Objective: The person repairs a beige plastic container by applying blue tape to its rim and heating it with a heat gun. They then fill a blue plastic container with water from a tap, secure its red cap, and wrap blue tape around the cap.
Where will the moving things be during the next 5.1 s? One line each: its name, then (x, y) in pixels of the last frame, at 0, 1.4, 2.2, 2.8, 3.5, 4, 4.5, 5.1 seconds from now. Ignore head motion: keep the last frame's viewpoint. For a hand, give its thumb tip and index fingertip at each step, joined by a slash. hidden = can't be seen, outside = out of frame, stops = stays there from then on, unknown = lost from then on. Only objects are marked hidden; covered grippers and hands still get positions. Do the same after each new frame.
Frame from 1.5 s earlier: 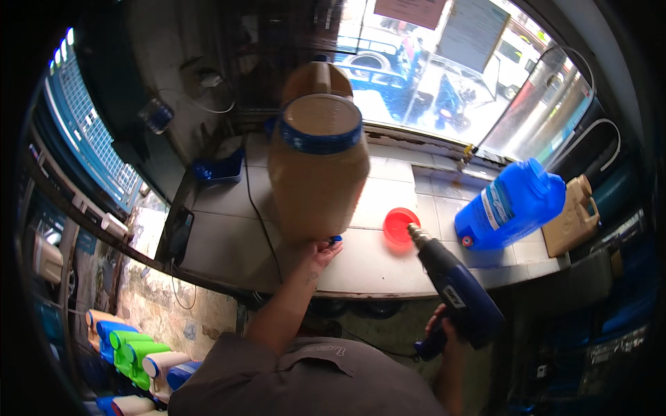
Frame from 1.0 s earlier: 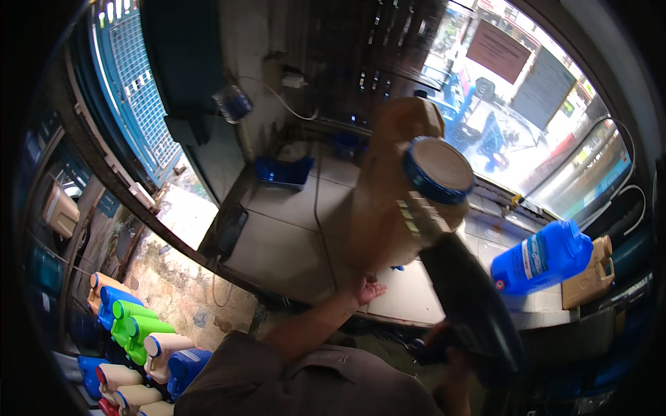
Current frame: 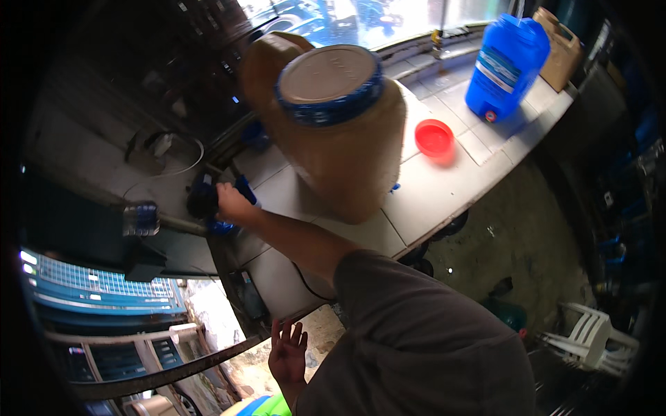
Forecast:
dark blue heat gun: (205, 198) hidden (215, 207) stops
left hand: (277, 342)/(275, 319) (504, 235)/(508, 228) (415, 263)/(422, 243) (419, 246)/(431, 233) (511, 176)/(514, 181) (451, 207)/(445, 194) (347, 226)/(337, 218) (297, 262)/(291, 255)
right hand: (219, 218)/(220, 189) (533, 335)/(521, 343) (474, 223)/(463, 207) (525, 196)/(520, 180) (577, 183)/(574, 177) (540, 152)/(533, 148) (454, 138)/(420, 73) (318, 137)/(275, 105)

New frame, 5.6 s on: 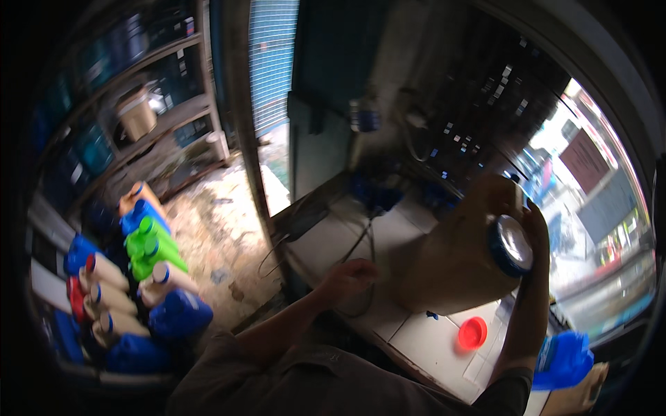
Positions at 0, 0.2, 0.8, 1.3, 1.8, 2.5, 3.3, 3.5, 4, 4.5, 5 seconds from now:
large beige container with blue-rimmed lid: (468, 255) (466, 254) (442, 326) (377, 396) (301, 371) (212, 340) (200, 338) stops
left hand: (369, 280)/(374, 272) (352, 300)/(357, 292) (402, 341)/(398, 297) outside/(310, 413) (268, 392)/(248, 376) outside (205, 372)/(200, 357) (278, 358)/(284, 346) (450, 405)/(461, 404) (372, 373)/(369, 369) (346, 369)/(341, 363)
right hand: (527, 199)/(510, 198) (522, 202)/(510, 202) (507, 258)/(493, 267) outside/(374, 405) (310, 384)/(309, 373) (208, 355)/(210, 353) (289, 379)/(291, 368) (345, 395)/(347, 390) outside outside outside

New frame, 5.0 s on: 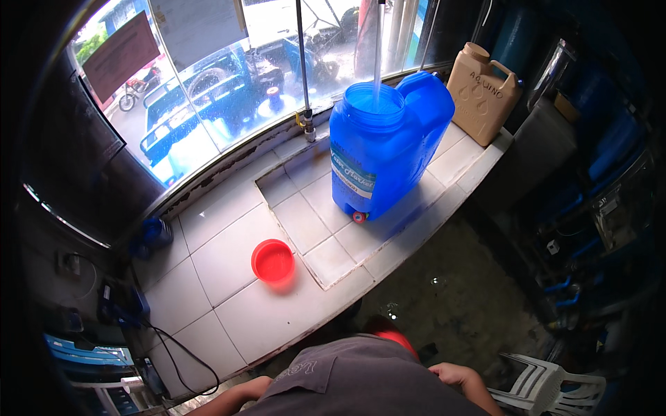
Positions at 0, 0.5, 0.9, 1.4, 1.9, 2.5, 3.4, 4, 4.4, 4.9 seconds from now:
left hand: (281, 395)/(280, 391) (301, 389)/(299, 384) (343, 372)/(341, 369) (379, 395)/(375, 396) (309, 359)/(309, 349) (318, 238)/(311, 214) (305, 147)/(306, 129) (310, 158)/(314, 150) (312, 159)/(315, 153) (314, 162)/(317, 154)
right hand: (424, 385)/(418, 380) (439, 356)/(432, 358) (472, 323)/(465, 324) (466, 294)/(459, 299) (410, 300)/(403, 297) (418, 281)/(415, 285) (459, 325)/(455, 326) (443, 333)/(441, 336) (441, 326)/(438, 330) (448, 359)/(444, 366)

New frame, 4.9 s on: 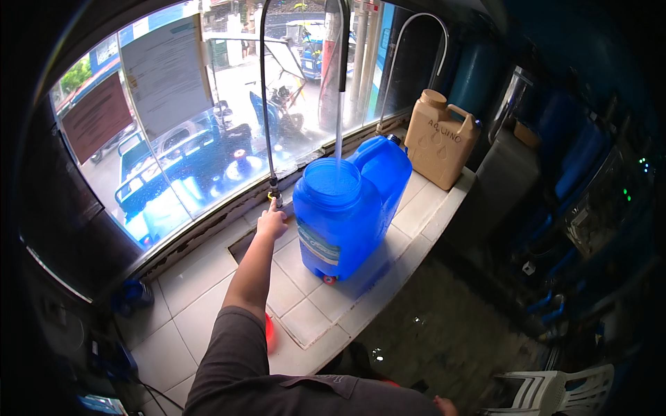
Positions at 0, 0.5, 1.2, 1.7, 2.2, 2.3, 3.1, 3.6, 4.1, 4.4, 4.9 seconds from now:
red screw cap: (270, 332) (270, 332) (270, 332) (254, 323) (340, 326) (373, 326) (437, 374) (456, 386) (448, 287) (406, 195) (325, 178)
left hand: (283, 228)/(285, 219) (283, 226)/(282, 219) (283, 228)/(281, 217) (281, 344)/(255, 309) (353, 346)/(336, 308) (385, 348)/(369, 306) (276, 225)/(274, 202) (278, 228)/(276, 205) (281, 230)/(279, 210) (293, 281)/(287, 258) (278, 336)/(272, 325)
right hand: (438, 392)/(435, 399) (438, 387)/(434, 393) (430, 390)/(428, 396) (425, 380)/(424, 384) (374, 328)/(358, 317) (392, 318)/(362, 312) (445, 400)/(459, 404) (447, 379)/(469, 374) (444, 298)/(458, 261) (432, 187)/(398, 169) (325, 203)/(309, 168)

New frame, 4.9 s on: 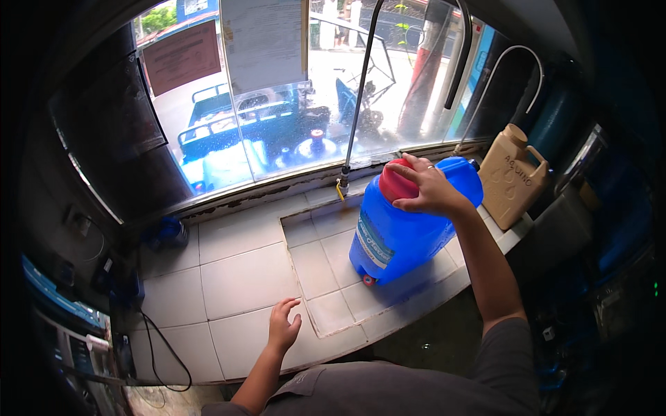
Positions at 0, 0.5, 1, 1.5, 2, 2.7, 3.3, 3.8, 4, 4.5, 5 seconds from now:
blue water container with label: (408, 227) (408, 227) (408, 227) (427, 238) (427, 260) (290, 321) (233, 320) (207, 292) stops
red screw cap: (401, 182) (394, 193) (392, 186) (429, 243) (458, 273) (325, 392) (209, 378) (157, 324) stops
left hand: (299, 317)/(297, 304) (344, 308)/(345, 296) (343, 312)/(341, 301) (346, 262)/(344, 263) (337, 266)/(349, 268) (271, 384)/(277, 378) (264, 380)/(263, 386) (162, 332)/(161, 332) (145, 309)/(144, 308) (148, 273)/(144, 270) (144, 280)/(146, 279)
right hand: (396, 206)/(390, 167) (396, 199)/(376, 187) (444, 181)/(432, 163) (462, 210)/(473, 213) (486, 231)/(491, 233) (305, 317)/(312, 312) (175, 302)/(171, 297) (200, 218)/(187, 191) (334, 251)/(343, 232) (401, 369)/(404, 365) (389, 360)/(392, 355)

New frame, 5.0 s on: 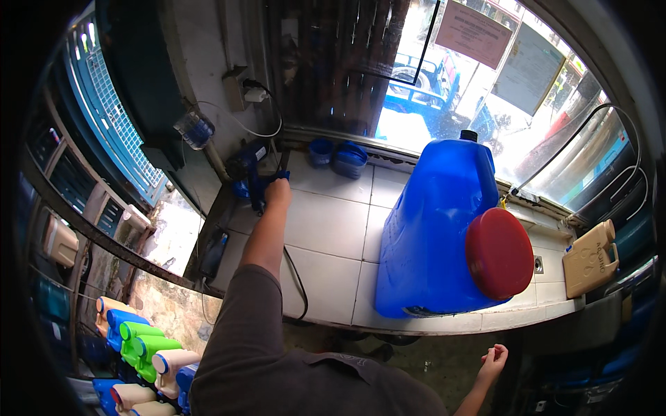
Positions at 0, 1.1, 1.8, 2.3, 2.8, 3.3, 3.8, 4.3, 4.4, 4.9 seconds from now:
blue plastic seal band: hidden (356, 316) (414, 339) (417, 344) (490, 344) (518, 359) (517, 332) (498, 270) (500, 272) (487, 262)
left hand: (283, 188)/(283, 188) (340, 313)/(345, 305) (251, 232)/(247, 223) (402, 346)/(400, 328) (427, 333)/(441, 347) (498, 398)/(540, 326) (444, 353)/(477, 347) (489, 260)/(488, 210) (500, 268)/(495, 208) (494, 282)/(479, 185)
right hand: (492, 349)/(495, 346) (395, 360)/(402, 327) (417, 337)/(418, 333) (421, 336)/(421, 327) (521, 346)/(527, 341) (527, 352)/(528, 344) (538, 338)/(548, 337) (512, 282)/(530, 251) (513, 274)/(538, 236) (502, 267)/(522, 207)

